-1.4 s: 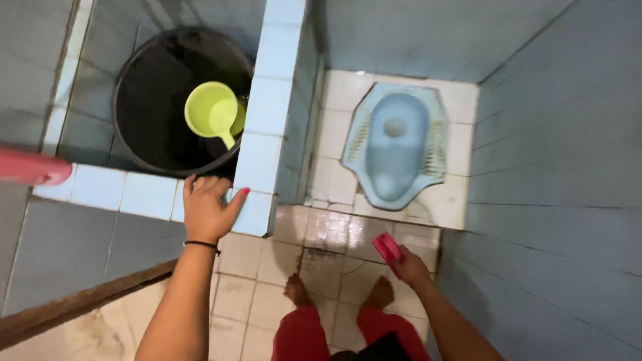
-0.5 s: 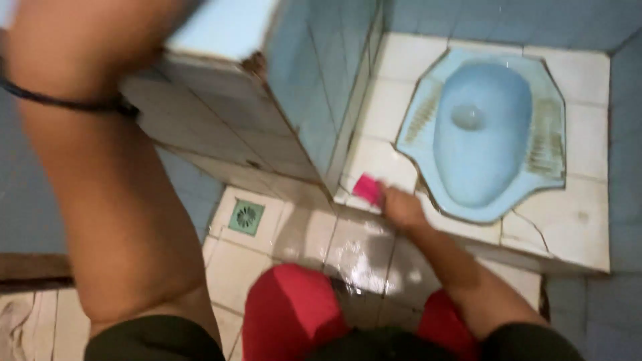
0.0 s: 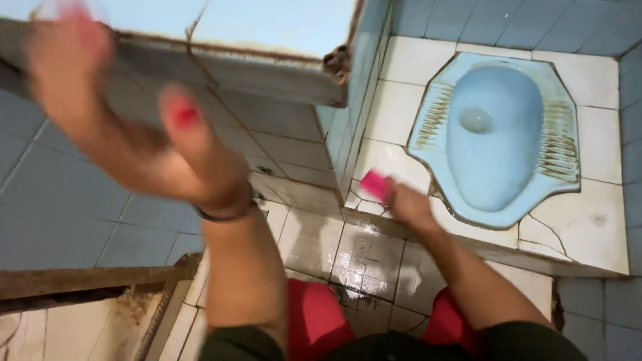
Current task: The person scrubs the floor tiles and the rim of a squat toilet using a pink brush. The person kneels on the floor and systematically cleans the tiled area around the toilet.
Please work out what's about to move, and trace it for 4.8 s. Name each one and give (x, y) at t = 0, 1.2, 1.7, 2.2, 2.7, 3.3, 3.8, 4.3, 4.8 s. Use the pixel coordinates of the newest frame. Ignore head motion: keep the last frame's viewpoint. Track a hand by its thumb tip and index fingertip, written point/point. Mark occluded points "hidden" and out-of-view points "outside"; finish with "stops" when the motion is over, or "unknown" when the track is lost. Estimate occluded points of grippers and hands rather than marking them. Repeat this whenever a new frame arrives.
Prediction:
pink scrub brush: (379, 187) (386, 152) (421, 187) (408, 216) (379, 213) (416, 207) (424, 199) (382, 201) (408, 172)
right hand: (391, 196)/(391, 184) (391, 160)/(398, 156) (426, 183)/(434, 186) (412, 220)/(418, 216) (387, 221)/(396, 215) (416, 204)/(425, 206) (376, 205)/(393, 204) (393, 205)/(402, 193) (408, 180)/(417, 179)

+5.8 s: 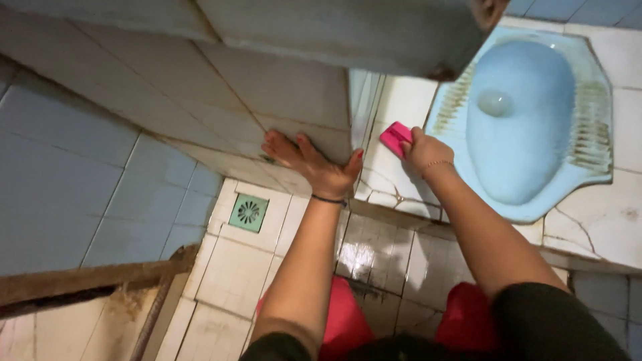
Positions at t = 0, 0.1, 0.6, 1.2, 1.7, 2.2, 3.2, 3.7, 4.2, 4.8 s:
pink scrub brush: (398, 139) (394, 140) (386, 141) (435, 160) (416, 181) (515, 225) (593, 210) (589, 224) (622, 217) (594, 231)
left hand: (363, 152)/(299, 133) (363, 154)/(300, 134) (363, 154)/(301, 136) (364, 151)/(302, 131) (359, 150)/(296, 131) (423, 184)/(416, 176) (404, 215)/(394, 176) stops
right hand: (400, 147)/(410, 145) (397, 146)/(407, 144) (392, 146)/(401, 146) (433, 171)/(441, 167) (426, 186)/(436, 180) (528, 227)/(536, 222) (604, 216)/(613, 223) (604, 225)/(613, 233) (625, 221)/(637, 229) (598, 235)/(610, 240)

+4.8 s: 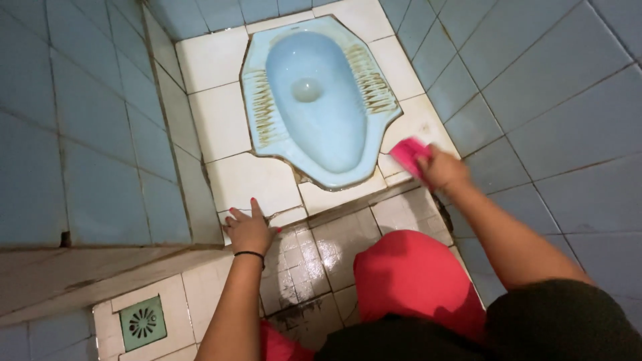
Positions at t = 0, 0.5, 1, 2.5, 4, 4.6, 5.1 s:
pink scrub brush: (412, 158) (422, 148) (400, 177) (403, 140) (352, 202) (258, 197) (258, 171)
left hand: (277, 231)/(250, 204) (277, 230)/(251, 204) (277, 231)/(250, 203) (276, 233)/(249, 205) (280, 233)/(254, 206) (236, 204)/(221, 184) (223, 200)/(211, 181)
right hand: (414, 160)/(425, 159) (422, 153)/(434, 154) (407, 177)/(418, 174) (408, 143)/(419, 142) (364, 206)/(371, 195) (264, 203)/(270, 191) (261, 177)/(273, 171)

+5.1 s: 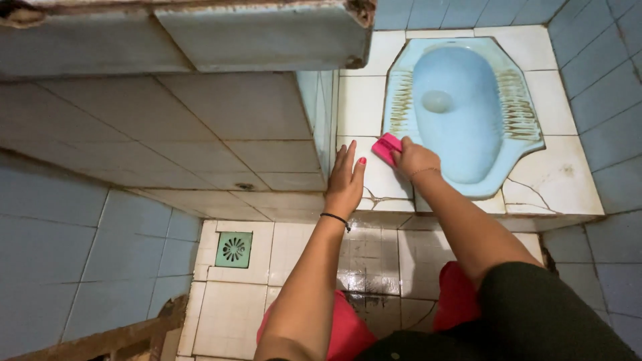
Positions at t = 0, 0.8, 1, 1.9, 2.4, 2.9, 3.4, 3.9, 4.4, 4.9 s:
pink scrub brush: (388, 149) (376, 160) (370, 174) (395, 153) (375, 190) (407, 169) (389, 191) (461, 193) (534, 198) (542, 192)
left hand: (364, 159)/(355, 141) (369, 167)/(365, 147) (370, 169)/(365, 150) (369, 172)/(366, 154) (370, 173)/(368, 157) (370, 173)/(368, 158) (370, 179)/(368, 163) (376, 190)/(370, 170) (373, 210)/(364, 182) (370, 211)/(363, 184)
right hand: (391, 155)/(401, 154) (379, 171)/(387, 167) (373, 177)/(380, 172) (395, 163)/(404, 161) (380, 190)/(388, 183) (410, 174)/(418, 168) (399, 194)/(407, 187) (467, 187)/(476, 186) (541, 194)/(548, 202) (553, 188)/(557, 196)

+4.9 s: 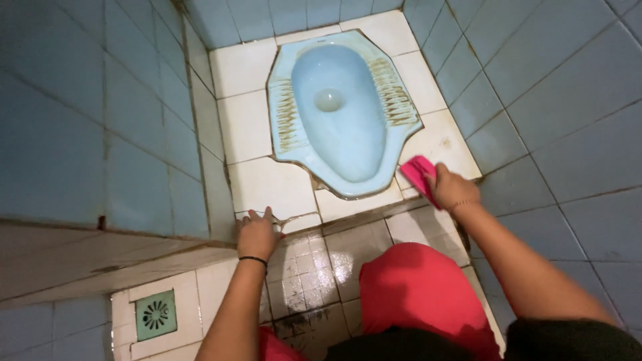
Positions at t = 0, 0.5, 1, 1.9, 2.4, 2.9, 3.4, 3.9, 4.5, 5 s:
pink scrub brush: (422, 178) (421, 172) (446, 158) (445, 169) (444, 174) (450, 168) (448, 157) (447, 142) (449, 143) (439, 117)
right hand: (429, 173)/(436, 177) (429, 167)/(436, 170) (447, 155)/(456, 162) (445, 173)/(458, 177) (449, 171)/(462, 176) (452, 163)/(464, 169) (450, 148)/(461, 155) (451, 133)/(461, 138) (451, 135)/(463, 141) (442, 116)/(453, 120)

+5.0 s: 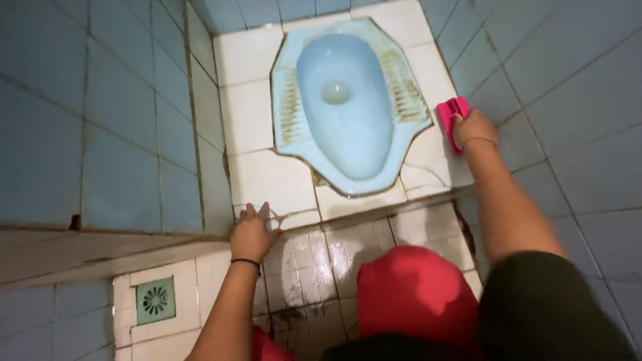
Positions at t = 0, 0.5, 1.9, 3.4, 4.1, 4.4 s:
pink scrub brush: (454, 121) (458, 130) (446, 175) (456, 197) (471, 176) (426, 191)
right hand: (458, 120)/(469, 125) (457, 125)/(469, 131) (451, 179)/(460, 184) (455, 201)/(464, 204) (469, 177)/(478, 179) (434, 190)/(443, 188)

